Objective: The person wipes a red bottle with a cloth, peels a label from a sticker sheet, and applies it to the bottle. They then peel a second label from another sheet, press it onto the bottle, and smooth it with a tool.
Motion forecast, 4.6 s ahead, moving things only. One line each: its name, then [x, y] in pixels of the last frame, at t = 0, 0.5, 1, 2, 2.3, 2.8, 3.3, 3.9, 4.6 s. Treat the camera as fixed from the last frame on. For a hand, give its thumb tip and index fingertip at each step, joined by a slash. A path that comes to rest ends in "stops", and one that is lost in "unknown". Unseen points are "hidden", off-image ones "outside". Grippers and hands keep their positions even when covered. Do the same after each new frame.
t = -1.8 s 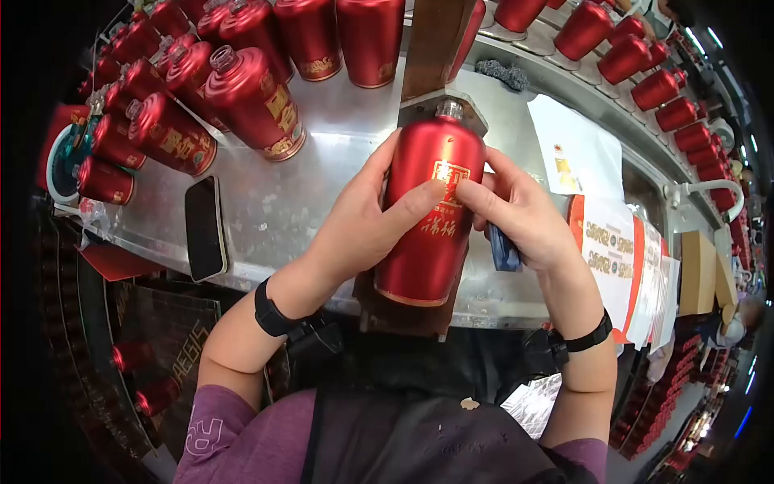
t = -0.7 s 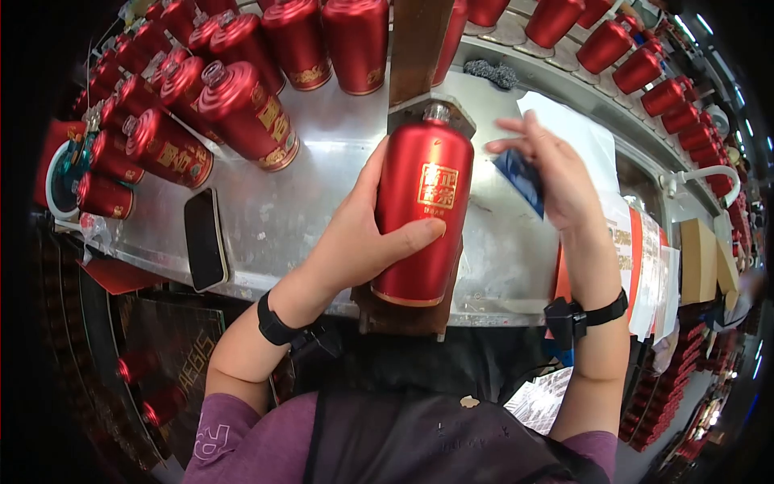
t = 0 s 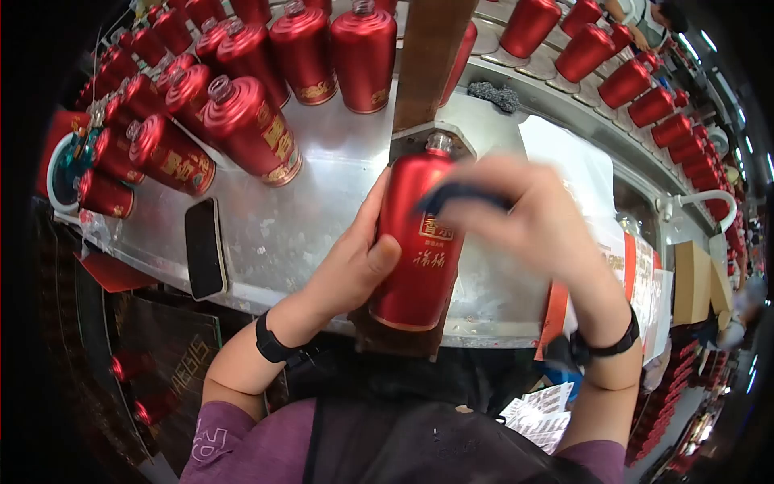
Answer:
red bottle with gold square emblem: [418, 236] [412, 238] [424, 241] [234, 365] [139, 380] [147, 391] hidden hidden hidden
blue squeegee card: [457, 196] [439, 271] [503, 154] [647, 268] [655, 309] [654, 223] [637, 231] [625, 263] [625, 241]
decal sheet with large gold characters: hidden hidden hidden hidden hidden hidden hidden [623, 222] [606, 235]
grey wiping pad: hidden hidden hidden hidden hidden hidden [94, 370] [153, 198] hidden
left hand: [415, 250]/[403, 165] [399, 201]/[413, 163] [415, 154]/[430, 175] [214, 377]/[219, 278] [135, 374]/[117, 375] [151, 378]/[141, 382] [98, 345]/[76, 349] [223, 212]/[166, 165] [233, 217]/[213, 178]
right hand: [466, 204]/[454, 180] [447, 288]/[409, 270] [494, 153]/[470, 128] [647, 277]/[648, 240] [670, 302]/[675, 261] [661, 216]/[660, 194] [636, 200]/[629, 219] [616, 237]/[614, 241] [616, 227]/[611, 226]

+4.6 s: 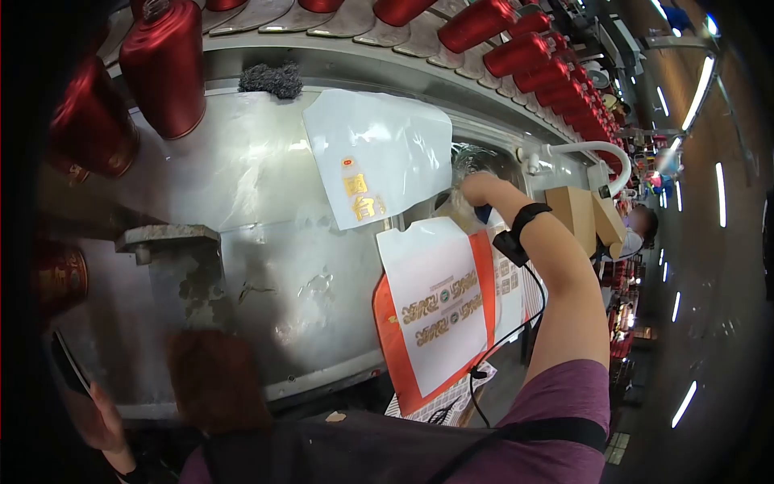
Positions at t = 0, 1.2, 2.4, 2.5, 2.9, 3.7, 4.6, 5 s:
blue squeegee card: [483, 212] hidden [531, 207] [547, 205] [564, 177] [479, 39] [568, 141] [359, 453]
red bottle with embossed panel: hidden hidden hidden hidden hidden [450, 1] [422, 39] [257, 464]
decal sheet with large gold characters: [457, 208] hidden [482, 181] [497, 177] [474, 125] [355, 104] stops
right hand: [469, 199]/[463, 195] [461, 228]/[465, 225] [518, 193]/[516, 183] [532, 188]/[532, 180] [539, 142]/[535, 132] [461, 5]/[477, 11] outside [252, 419]/[212, 370]

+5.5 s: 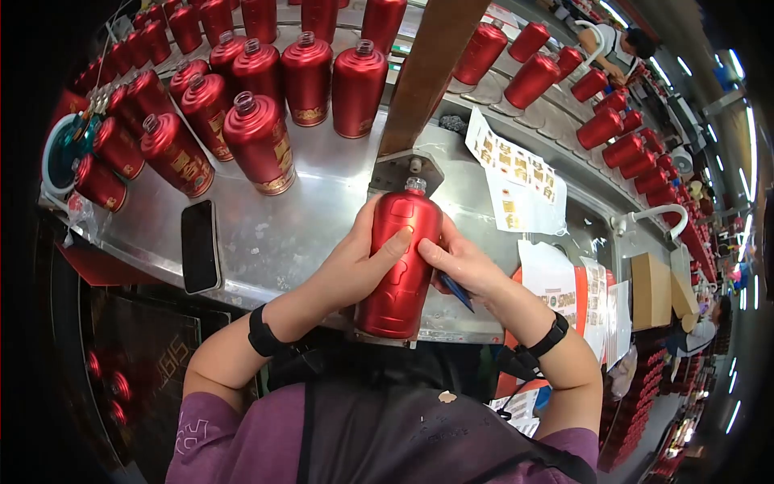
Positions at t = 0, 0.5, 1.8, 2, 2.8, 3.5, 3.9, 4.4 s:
blue squeegee card: [456, 290] [447, 292] [571, 398] [564, 454] [482, 424] [498, 432] [507, 436] [477, 433]
red bottle with embossed panel: [398, 263] [401, 254] [370, 235] [356, 217] [345, 208] [346, 213] [395, 257] [377, 241]
decal sheet with rows of small labels: hidden hidden hidden [550, 442] [550, 442] [537, 424] [536, 419] [531, 430]
left hand: [407, 233]/[388, 196] [406, 231]/[402, 191] [384, 217]/[386, 198] [378, 197]/[373, 183] [371, 190]/[361, 175] [382, 204]/[358, 182] [417, 273]/[418, 224] [425, 246]/[390, 213]
right hand: [417, 237]/[415, 210] [423, 226]/[416, 214] [582, 356]/[570, 346] [584, 429]/[570, 425] [498, 409]/[502, 406] [516, 408]/[514, 399] [509, 419]/[523, 409] [489, 419]/[499, 416]

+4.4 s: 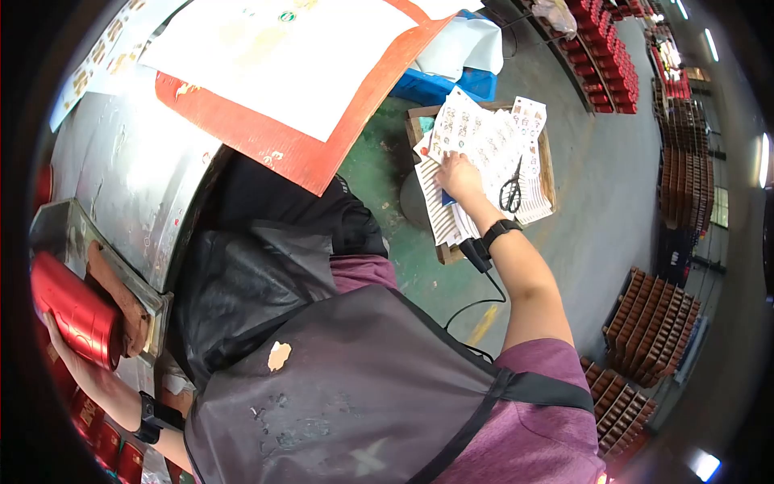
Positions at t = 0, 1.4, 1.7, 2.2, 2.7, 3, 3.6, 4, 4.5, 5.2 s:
blue squeegee card: [447, 196] [481, 156] [505, 205] [481, 224] [473, 209] [468, 201] [455, 179] [464, 181] [464, 182] [500, 194]
decal sheet with rows of small labels: [490, 148] [491, 147] [481, 166] [481, 166] [482, 163] [482, 163] [494, 140] [494, 140] [494, 140] [506, 149]
right hand: [441, 172]/[449, 156] [474, 139]/[485, 128] [500, 188]/[507, 198] [475, 204]/[486, 215] [482, 201]/[489, 213] [489, 208]/[491, 215] [439, 160]/[454, 131] [447, 158]/[454, 134] [449, 159]/[451, 139] [516, 170]/[514, 173]

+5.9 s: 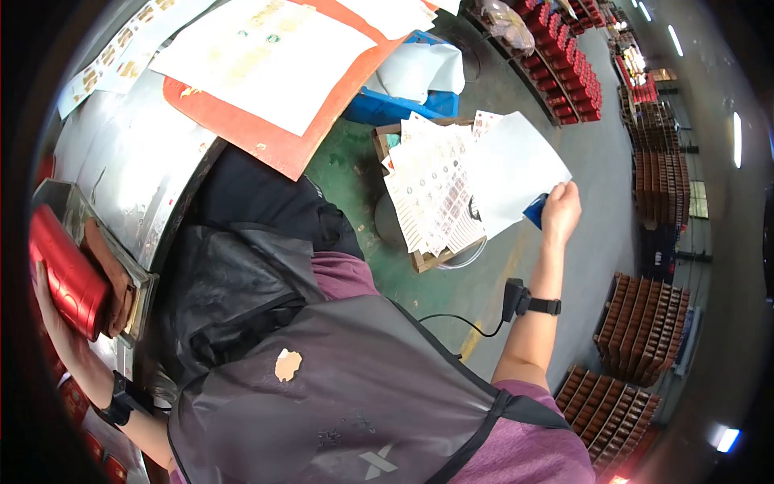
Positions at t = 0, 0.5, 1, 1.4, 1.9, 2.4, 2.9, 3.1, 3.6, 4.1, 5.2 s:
blue squeegee card: [536, 211] [595, 54] outside outside outside outside [168, 14] [176, 47] hidden hidden [167, 45]
red bottle with embossed panel: [66, 271] [61, 273] [46, 286] hidden hidden hidden hidden hidden hidden [47, 295] hidden
decal sheet with rows of small labels: [514, 169] outside outside outside outside outside outside stops
right hand: [561, 182]/[560, 190] outside unknown

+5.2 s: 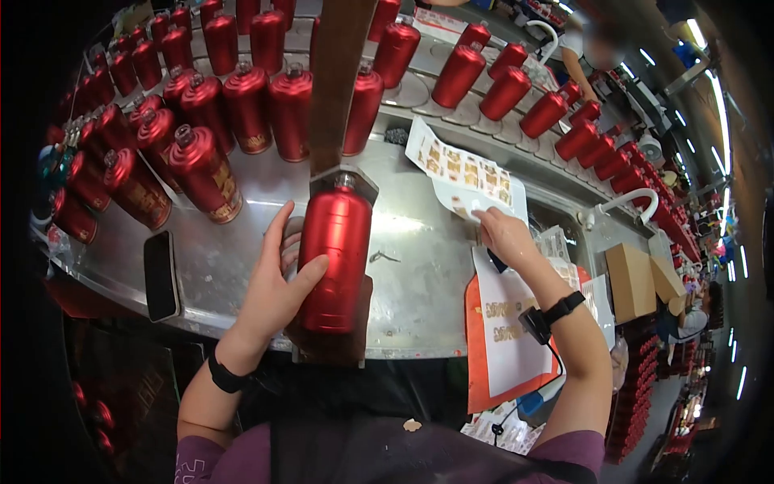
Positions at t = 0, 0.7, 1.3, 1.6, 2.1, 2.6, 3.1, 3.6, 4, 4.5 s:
blue squeegee card: [497, 259] [509, 254] [465, 387] [466, 370] [540, 253] [525, 251] [387, 263] [383, 261] [594, 316] [429, 251]
red bottle with embossed panel: [334, 257] [340, 255] [340, 255] [340, 255] [340, 255] [324, 258] [317, 254] [321, 251] [335, 263] [324, 258]
gold character decal: [466, 211] [487, 216] [385, 296] [387, 339] [515, 238] [504, 217] [350, 242] [346, 245] [337, 226] [349, 230]
grey wiping pad: [288, 248] [276, 307] [401, 326] [410, 353] hidden hidden hidden hidden hidden hidden
left hand: [324, 259]/[293, 206] [305, 297]/[313, 262] [399, 311]/[416, 306] [413, 342]/[423, 331] [288, 279]/[284, 233] [334, 290]/[303, 221] [327, 266]/[301, 214] [332, 265]/[305, 208] [334, 259]/[327, 211] [321, 244]/[310, 203]
right hand: [484, 229]/[478, 217] [492, 217]/[493, 215] [422, 354]/[419, 318] [426, 331]/[419, 312] [524, 235]/[525, 236] [512, 209]/[514, 205] [342, 218]/[350, 212] [349, 212]/[354, 200] [558, 180]/[541, 129] [405, 186]/[409, 178]

